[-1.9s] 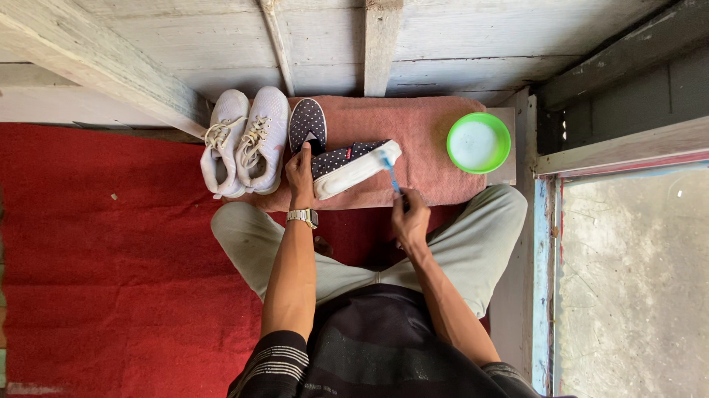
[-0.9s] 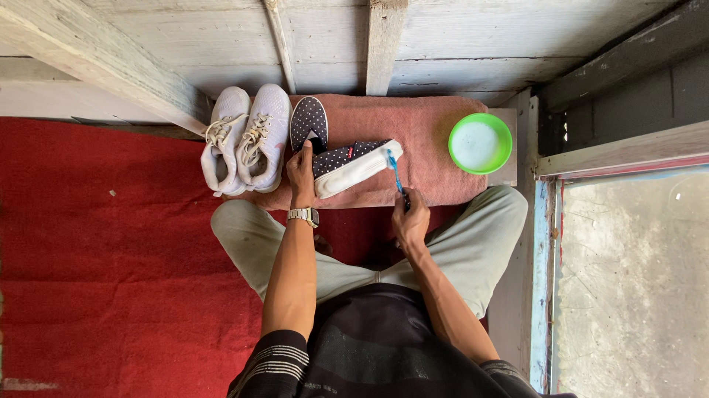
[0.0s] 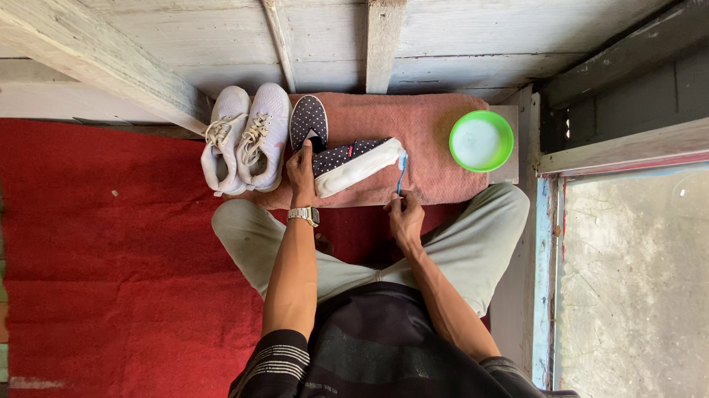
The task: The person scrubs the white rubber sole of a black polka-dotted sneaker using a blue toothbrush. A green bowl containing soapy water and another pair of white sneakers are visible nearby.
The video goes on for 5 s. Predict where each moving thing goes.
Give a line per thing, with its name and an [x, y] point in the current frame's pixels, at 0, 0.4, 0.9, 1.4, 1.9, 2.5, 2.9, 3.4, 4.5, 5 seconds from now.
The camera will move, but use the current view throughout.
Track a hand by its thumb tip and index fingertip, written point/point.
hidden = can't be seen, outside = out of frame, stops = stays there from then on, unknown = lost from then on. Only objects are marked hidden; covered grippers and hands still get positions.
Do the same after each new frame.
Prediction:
blue toothbrush: [400, 177] [392, 183] [386, 184] [380, 189] [374, 192] [366, 199] [364, 200] [381, 181] [393, 179] [348, 199]
right hand: [396, 195]/[392, 194] [383, 201]/[380, 203] [378, 205]/[376, 207] [373, 209]/[370, 211] [368, 213]/[366, 217] [365, 218]/[363, 223] [368, 218]/[365, 222] [386, 201]/[385, 198] [398, 193]/[398, 193] [363, 213]/[364, 210]

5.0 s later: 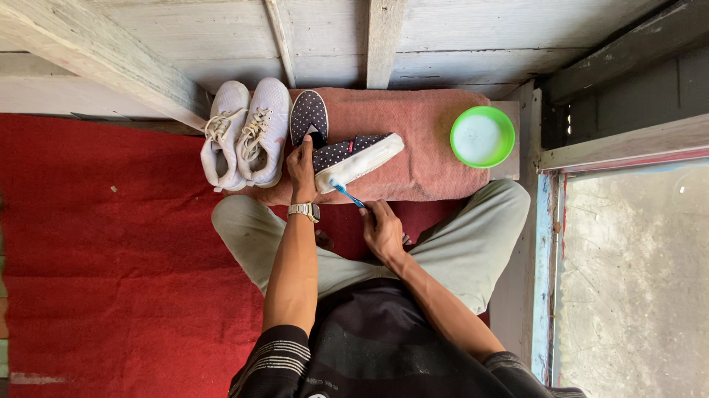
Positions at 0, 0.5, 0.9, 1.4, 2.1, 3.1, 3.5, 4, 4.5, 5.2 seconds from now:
blue toothbrush: [348, 196] [372, 180] [376, 178] [380, 174] [378, 178] [394, 167] [400, 163] [402, 162] [404, 162] [399, 158]
right hand: [363, 210]/[364, 206] [380, 195]/[382, 196] [382, 194]/[384, 193] [386, 191]/[387, 189] [389, 192]/[388, 189] [401, 184]/[401, 182] [406, 180]/[405, 178] [407, 178]/[406, 176] [412, 175]/[409, 175] [412, 173]/[407, 175]

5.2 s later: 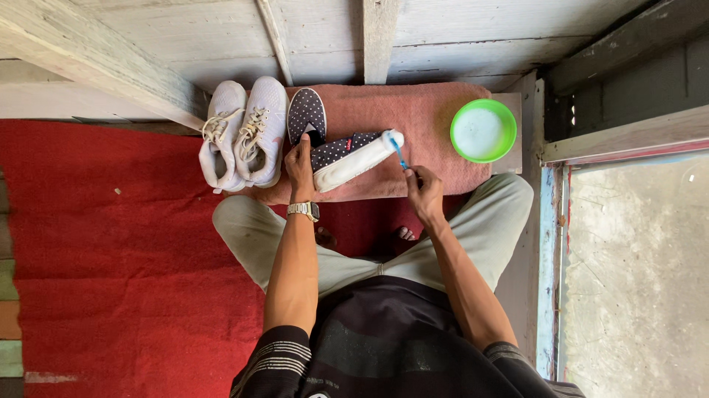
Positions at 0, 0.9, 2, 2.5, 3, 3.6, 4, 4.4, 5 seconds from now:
blue toothbrush: [399, 154] [401, 157] [401, 157] [408, 155] [413, 154] [402, 158] [407, 157] [408, 157] [412, 155]

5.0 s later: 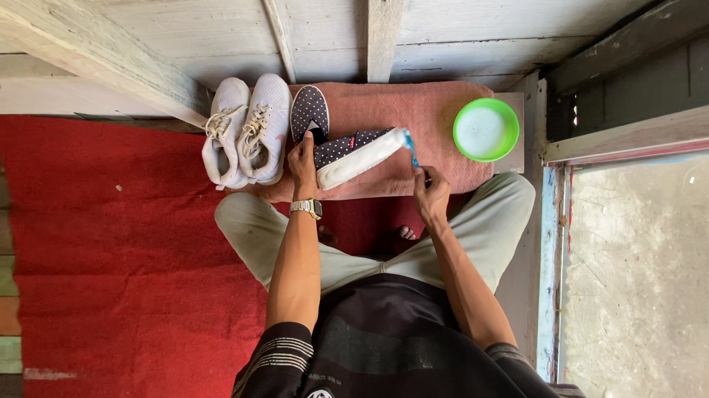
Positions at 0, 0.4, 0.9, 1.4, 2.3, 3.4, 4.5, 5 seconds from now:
blue toothbrush: [413, 153] [413, 154] [407, 157] [399, 158] [394, 163] [410, 151] [393, 163] [409, 151]
right hand: [422, 170]/[416, 169] [421, 170]/[417, 171] [416, 170]/[412, 171] [409, 173]/[407, 173] [406, 175]/[405, 174] [417, 168]/[412, 169] [406, 178]/[404, 177] [421, 168]/[411, 171]

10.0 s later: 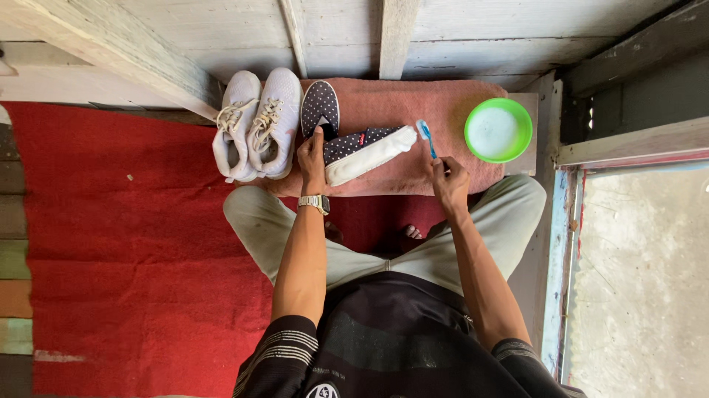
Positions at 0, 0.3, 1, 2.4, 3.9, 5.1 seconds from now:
blue toothbrush: [430, 143] [418, 149] [422, 146] [414, 153] stops

